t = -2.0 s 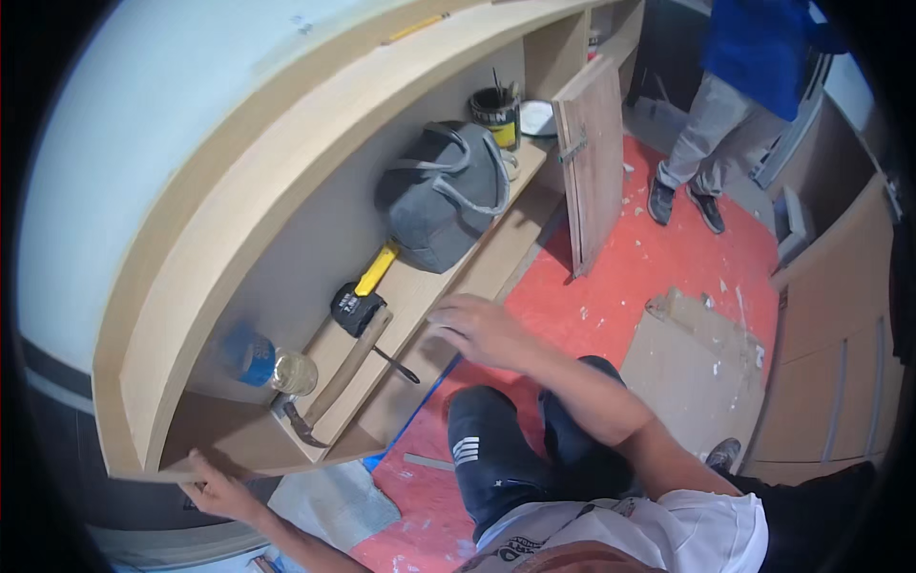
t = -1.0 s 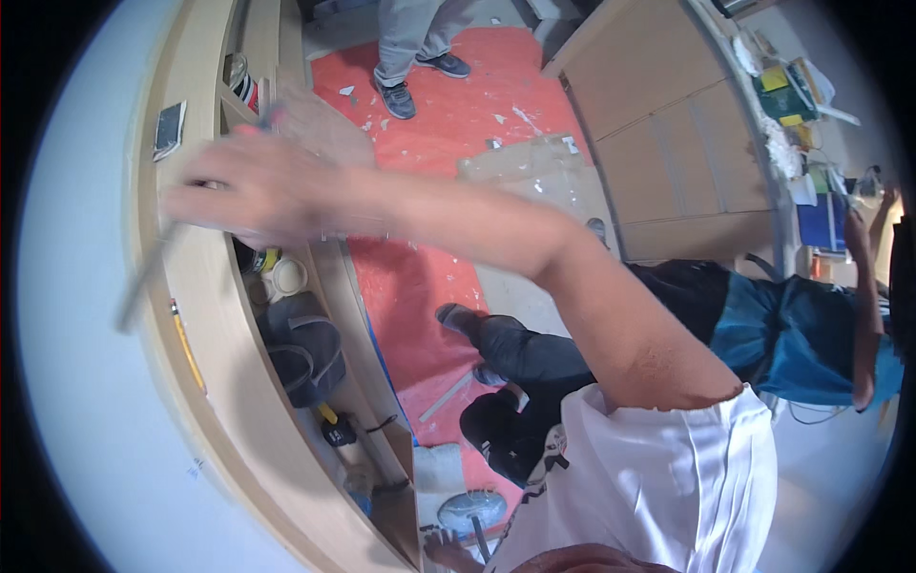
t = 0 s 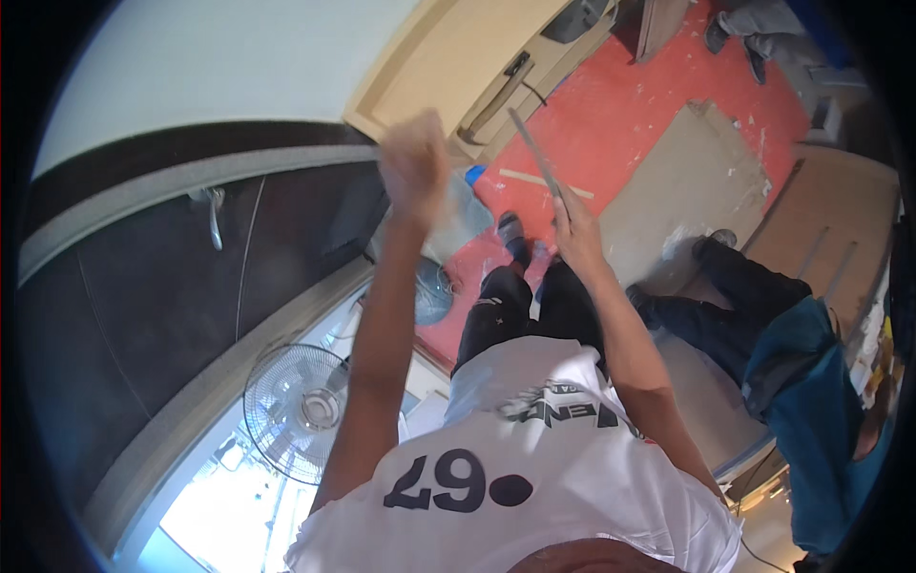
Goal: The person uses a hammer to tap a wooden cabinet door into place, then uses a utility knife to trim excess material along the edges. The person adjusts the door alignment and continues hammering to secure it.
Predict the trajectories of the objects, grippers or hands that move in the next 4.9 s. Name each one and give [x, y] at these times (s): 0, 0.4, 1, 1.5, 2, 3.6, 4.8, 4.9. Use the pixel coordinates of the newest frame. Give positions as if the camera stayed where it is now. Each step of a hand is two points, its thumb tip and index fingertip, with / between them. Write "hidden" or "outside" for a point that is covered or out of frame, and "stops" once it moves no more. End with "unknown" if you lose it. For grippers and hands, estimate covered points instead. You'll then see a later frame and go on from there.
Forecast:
metal file with red and black handle: [550, 179] [471, 176] [449, 142] [448, 124] [476, 140] [506, 100] [522, 70] [474, 155]
left hand: [437, 132]/[427, 118] [371, 81]/[369, 77] [360, 70]/[362, 56] [331, 83]/[330, 65] [336, 85]/[334, 68] [346, 81]/[344, 67] stops
right hand: [559, 200]/[558, 179] [482, 201]/[484, 188] [462, 168]/[465, 152] [455, 156]/[459, 139] [472, 170]/[475, 158] [498, 141]/[499, 133] [521, 96]/[519, 85] [498, 163]/[495, 151]

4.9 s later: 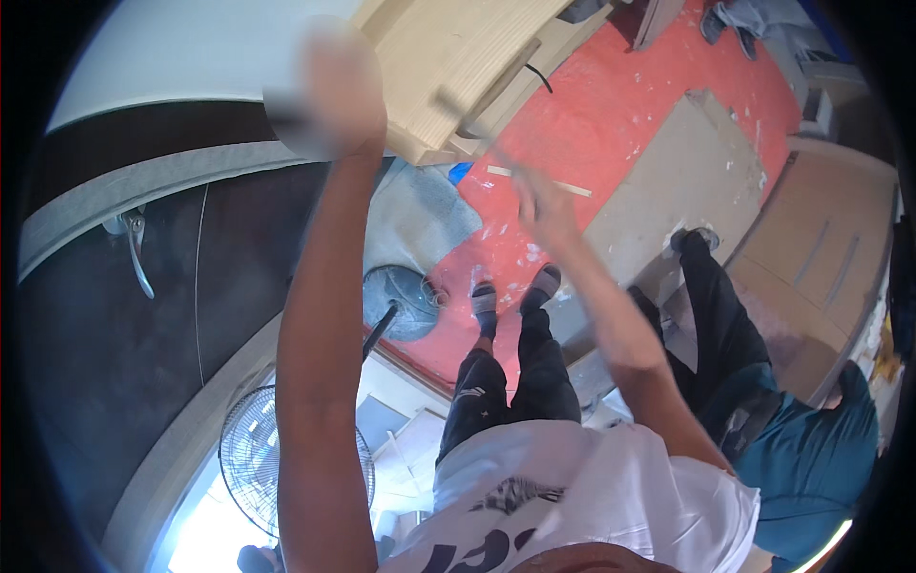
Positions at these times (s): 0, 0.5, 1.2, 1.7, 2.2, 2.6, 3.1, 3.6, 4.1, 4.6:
metal file with red and black handle: [497, 152] [486, 175] [490, 196] [489, 108] [482, 180] [481, 161] [528, 60] [555, 82] [493, 125] [485, 184]
left hand: [330, 45]/[331, 30] [332, 48]/[333, 33] [341, 46]/[342, 32] [344, 42]/[345, 28] [343, 47]/[339, 32] [342, 48]/[337, 32] [348, 45]/[343, 30] [346, 47]/[344, 31] [353, 46]/[352, 34] [350, 48]/[342, 36]
right hand: [528, 163]/[525, 148] [517, 187]/[515, 175] [512, 195]/[514, 184] [498, 152]/[511, 158] [499, 191]/[510, 194] [514, 174]/[523, 175] [520, 106]/[524, 103] [509, 83]/[526, 88] [439, 141]/[463, 140] [487, 198]/[494, 190]

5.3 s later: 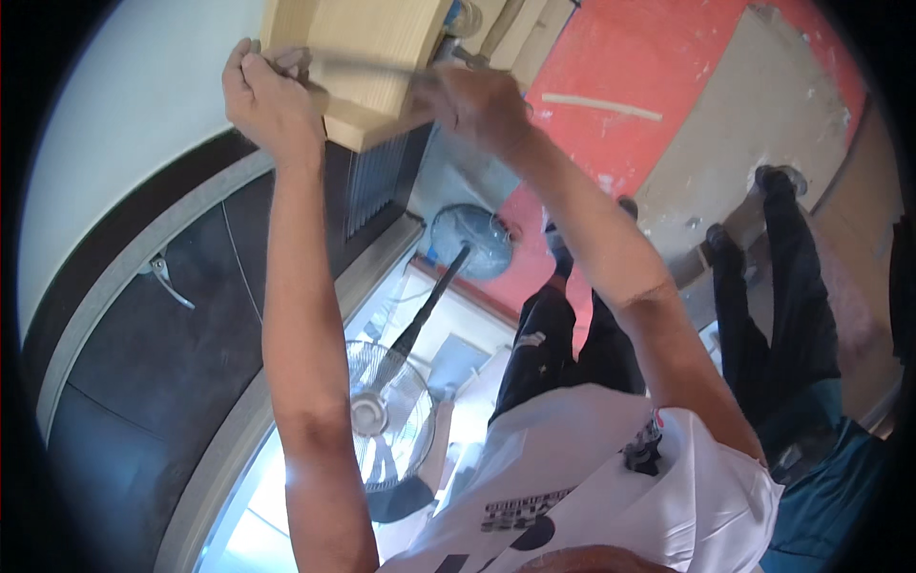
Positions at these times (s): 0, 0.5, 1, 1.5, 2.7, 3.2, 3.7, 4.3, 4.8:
metal file with red and black handle: [405, 73] [442, 130] [454, 143] [417, 90] [454, 32] [498, 150] [478, 21] [454, 68] [464, 72]
left hand: [254, 64]/[259, 43] [230, 80]/[235, 59] [217, 93]/[238, 69] [219, 83]/[251, 57] [238, 71]/[263, 49] [245, 68]/[268, 53] [257, 61]/[278, 46] [258, 58]/[274, 45] [274, 56]/[282, 42]
right hand: [436, 109]/[450, 106] [447, 156]/[470, 157] [461, 159]/[482, 154] [462, 110]/[476, 105] [472, 75]/[495, 75] [500, 143]/[529, 146] [495, 91]/[529, 100] [476, 92]/[509, 101] [413, 105]/[452, 105]

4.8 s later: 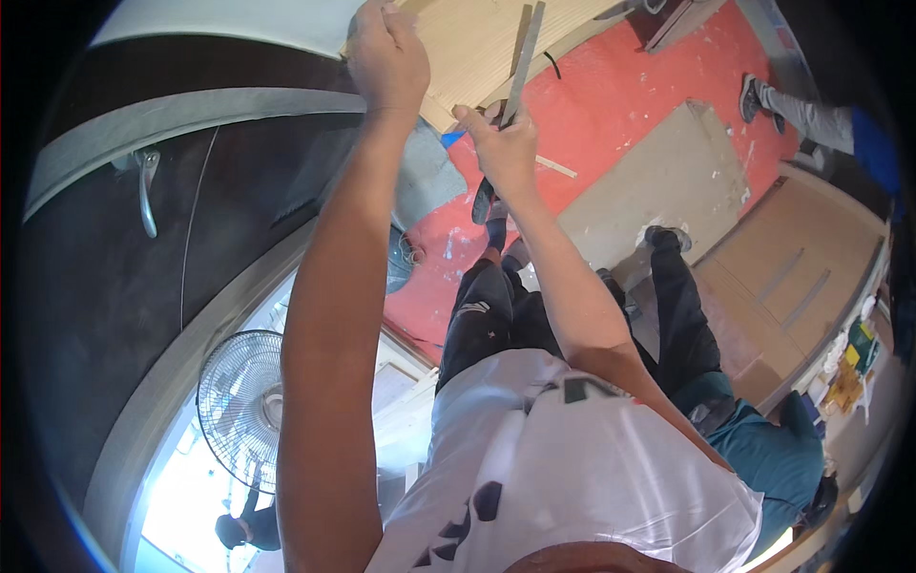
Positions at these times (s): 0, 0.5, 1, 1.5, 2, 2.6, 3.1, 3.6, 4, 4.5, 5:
metal file with red and black handle: [512, 103] [517, 110] [602, 18] [562, 54] [533, 119] [615, 1] [551, 105] [518, 127] [538, 79] [578, 49] [490, 158]
left hand: [393, 7]/outside [406, 8]/[401, 1] [432, 16]/[426, 19] [426, 18]/[413, 17] [422, 21]/[406, 23] [435, 21]/[421, 16] [428, 20]/[414, 17] [420, 15]/[410, 24] [420, 13]/[411, 25] [425, 8]/[418, 17] [406, 18]/[403, 28]
right hand: [462, 109]/[488, 121] [492, 115]/[499, 124] [552, 79]/[553, 72] [561, 84]/[562, 83] [551, 116]/[556, 115] [598, 43]/[599, 49] [568, 126]/[573, 126] [538, 142]/[549, 145] [545, 90]/[555, 100] [561, 107]/[569, 115] [518, 159]/[526, 160]

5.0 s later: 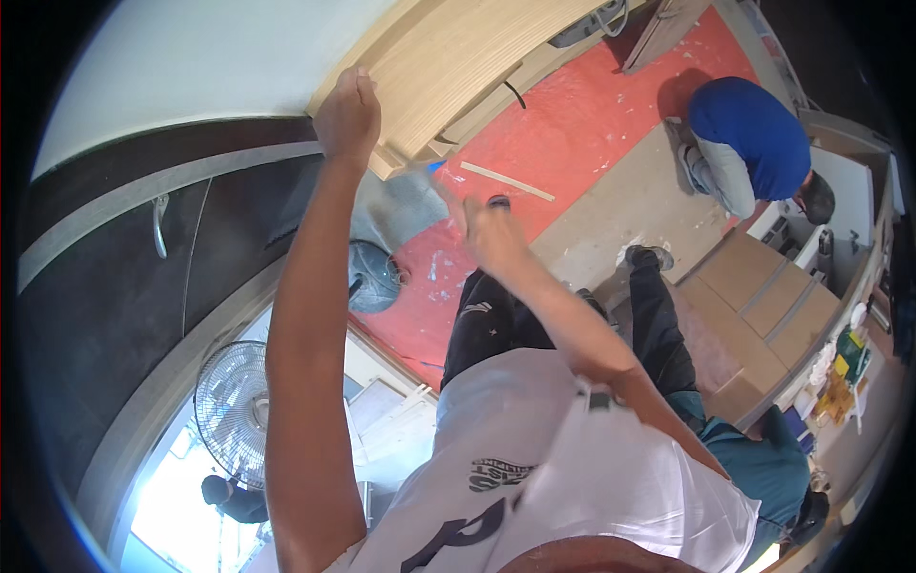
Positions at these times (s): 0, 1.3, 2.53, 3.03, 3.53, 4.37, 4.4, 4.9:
metal file with red and black handle: [444, 192] [660, 264] [645, 289] [624, 241] [586, 146] [541, 35] [566, 19] [567, 44]
left hand: [363, 70]/[364, 76] [544, 76]/[508, 32] [670, 221]/[661, 209] [470, 81]/[460, 40] [480, 42]/[472, 19] [447, 51]/[436, 26] [451, 51]/[441, 26] [454, 54]/[443, 30]
right hand: [468, 192]/[478, 192] [658, 286]/[648, 289] [653, 308]/[636, 342] [623, 263]/[616, 266] [590, 167]/[591, 173] [540, 86]/[542, 83] [550, 68]/[552, 65] [560, 77]/[560, 82]

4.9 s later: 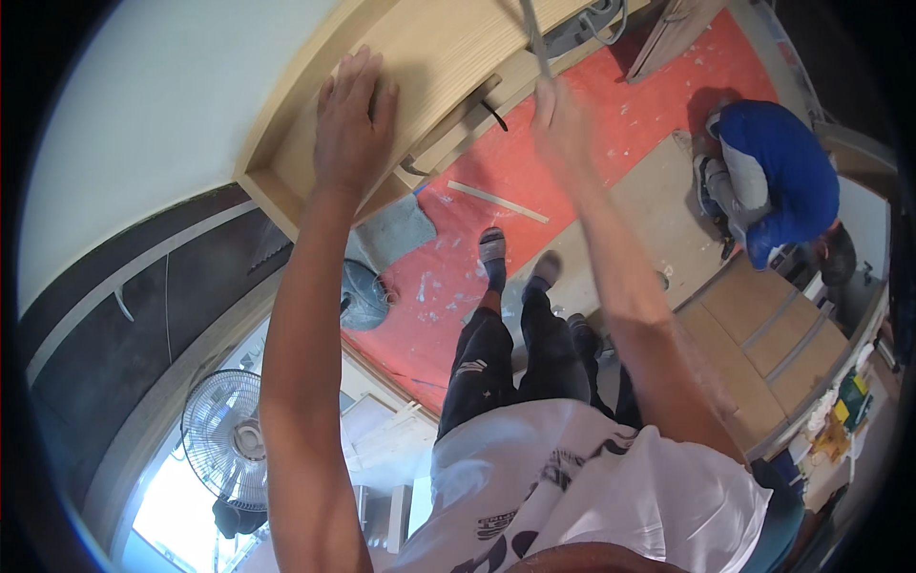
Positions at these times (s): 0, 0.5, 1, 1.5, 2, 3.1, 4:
metal file with red and black handle: [542, 60] [490, 155] [498, 159] [555, 48] [565, 45] [630, 48] [656, 182]
left hand: [393, 90]/[380, 61] [384, 90]/[373, 62] [382, 90]/[375, 63] [388, 86]/[383, 62] [384, 85]/[382, 63] [400, 91]/[375, 54] [650, 48]/[643, 19]
right hand: [533, 104]/[536, 108] [519, 156]/[522, 156] [523, 169]/[530, 169] [561, 102]/[562, 92] [550, 101]/[560, 115] [617, 86]/[614, 112] [654, 209]/[639, 213]

